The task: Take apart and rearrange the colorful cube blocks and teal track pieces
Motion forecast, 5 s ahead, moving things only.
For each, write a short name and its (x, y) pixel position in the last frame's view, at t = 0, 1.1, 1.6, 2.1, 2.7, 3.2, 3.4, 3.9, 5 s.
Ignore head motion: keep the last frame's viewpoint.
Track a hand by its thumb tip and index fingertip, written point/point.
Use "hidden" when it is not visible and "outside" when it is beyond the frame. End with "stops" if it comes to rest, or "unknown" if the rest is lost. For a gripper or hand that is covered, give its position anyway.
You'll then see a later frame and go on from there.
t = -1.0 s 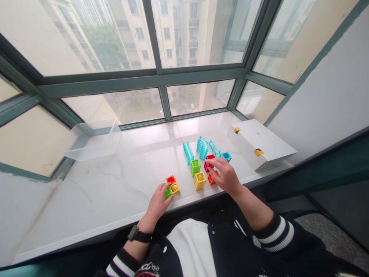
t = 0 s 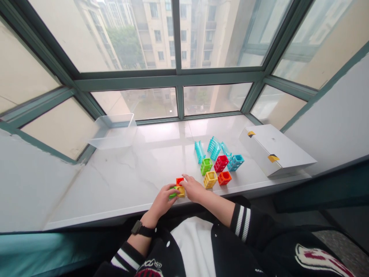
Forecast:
orange cube block: (180, 182) (185, 181) (184, 176) (189, 179) (201, 177) (227, 173) (235, 172) (226, 174) (227, 174)
green cube block: (172, 193) (167, 191) (174, 184) stops
left hand: (177, 197)/(180, 194) (172, 191)/(173, 191) (179, 187)/(179, 178) (188, 188)/(185, 175) (201, 186)/(198, 173) (234, 200)/(230, 179) (233, 196)/(225, 179) (233, 191)/(223, 176) (233, 194)/(223, 176)
right hand: (185, 191)/(180, 186) (186, 186)/(186, 182) (186, 183)/(189, 178) (190, 188)/(195, 170) (198, 187)/(201, 168) unknown

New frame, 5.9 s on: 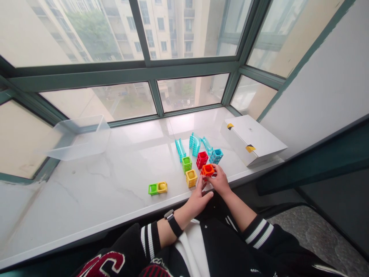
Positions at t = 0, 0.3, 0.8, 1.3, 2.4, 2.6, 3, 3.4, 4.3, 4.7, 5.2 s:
yellow block tower: (191, 178) (191, 178) (191, 178) (191, 178) (191, 179) (190, 180) (189, 181) (190, 180) (185, 181) stops
left hand: (213, 193)/(205, 174) (205, 197)/(206, 192) (182, 189)/(182, 187) (190, 189)/(187, 177) (191, 187)/(188, 179) (190, 187)/(188, 179) (190, 187)/(189, 179) (190, 187)/(189, 179) (161, 192)/(160, 182) (161, 192)/(161, 182) (162, 190)/(159, 180)
right hand: (205, 175)/(209, 166) (205, 175)/(210, 166) (206, 176)/(211, 165) (206, 176)/(211, 165) (205, 173)/(203, 163) (195, 180)/(191, 172) (195, 179)/(191, 175) (195, 179)/(190, 174) (178, 186)/(171, 180) (166, 195)/(161, 183) (167, 188)/(166, 182)

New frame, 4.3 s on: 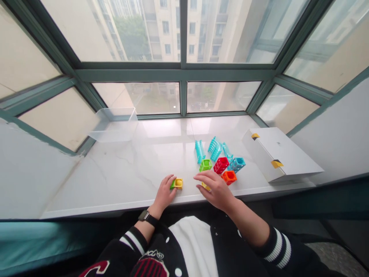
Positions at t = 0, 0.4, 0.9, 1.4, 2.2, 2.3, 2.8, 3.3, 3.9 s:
yellow cube block: (179, 183) (179, 183) (181, 180) (191, 172) (222, 168) (224, 168) (195, 183) (178, 182) hidden
green cube block: (173, 184) (174, 185) (174, 183) (172, 183) (172, 183) (172, 183) (169, 182) (157, 184) (178, 177)
left hand: (176, 187)/(177, 177) (176, 187)/(178, 178) (177, 186)/(176, 175) (177, 186)/(177, 175) (176, 186)/(172, 174) (176, 186)/(172, 174) (168, 182)/(168, 177) (156, 180)/(159, 179) (180, 180)/(179, 171)
right hand: (199, 185)/(193, 178) (181, 192)/(178, 179) (183, 184)/(183, 179) (195, 180)/(195, 170) (220, 175)/(224, 162) (223, 174)/(227, 162) (198, 192)/(196, 177) (182, 188)/(178, 175) (186, 183)/(182, 169)

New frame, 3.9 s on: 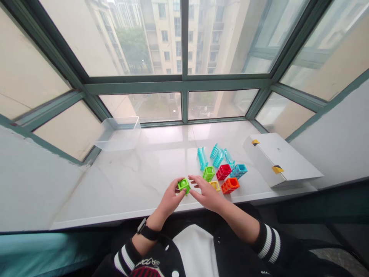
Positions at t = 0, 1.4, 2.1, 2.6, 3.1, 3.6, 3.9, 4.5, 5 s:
yellow cube block: hidden hidden hidden hidden (185, 190) (185, 190) (183, 189) (188, 180) (213, 183)
green cube block: (184, 185) (216, 165) (210, 168) stops
left hand: (186, 188)/(184, 179) (208, 176)/(207, 167) (209, 176)/(208, 169) (209, 176)/(207, 169) (188, 183)/(187, 175) (179, 194)/(182, 184) (181, 193)/(181, 185) (187, 183)/(184, 177) (210, 191)/(207, 176)
right hand: (191, 191)/(187, 177) (221, 169)/(216, 160) (214, 172)/(209, 163) (214, 172)/(209, 163) (215, 172)/(210, 163) (215, 171)/(210, 162) (215, 171)/(209, 162) (225, 165)/(221, 159) (219, 190)/(213, 177)

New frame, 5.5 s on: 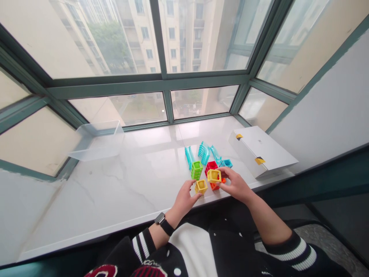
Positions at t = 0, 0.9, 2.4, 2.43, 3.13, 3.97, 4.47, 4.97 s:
yellow cube block: (214, 176) (203, 182) stops
left hand: (200, 194)/(197, 182) (199, 193)/(199, 185) (161, 197)/(162, 190) (161, 198)/(162, 191) (161, 198)/(161, 190) (159, 203)/(162, 191) unknown
right hand: (218, 182)/(215, 171) (209, 185)/(202, 175) (210, 186)/(201, 173) (211, 186)/(202, 172) (233, 177)/(235, 174) (231, 181)/(233, 176) unknown

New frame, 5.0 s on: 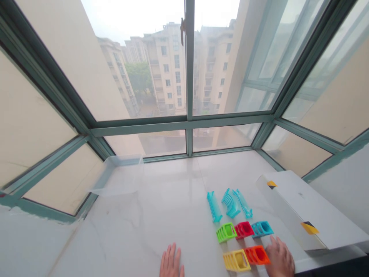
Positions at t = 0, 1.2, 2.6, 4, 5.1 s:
yellow cube block: (240, 261) (240, 261) (240, 254) (231, 271) (208, 251)
yellow block tower: (232, 261) (232, 261) (233, 257) (209, 264) (187, 223)
left hand: (176, 264)/(181, 245) (177, 261)/(180, 247) (176, 260)/(181, 247) (193, 274)/(190, 252) (186, 234)/(185, 221)
right hand: (268, 248)/(269, 237) (270, 251)/(268, 239) (250, 270)/(248, 261) outside/(228, 275) (211, 262)/(205, 248)

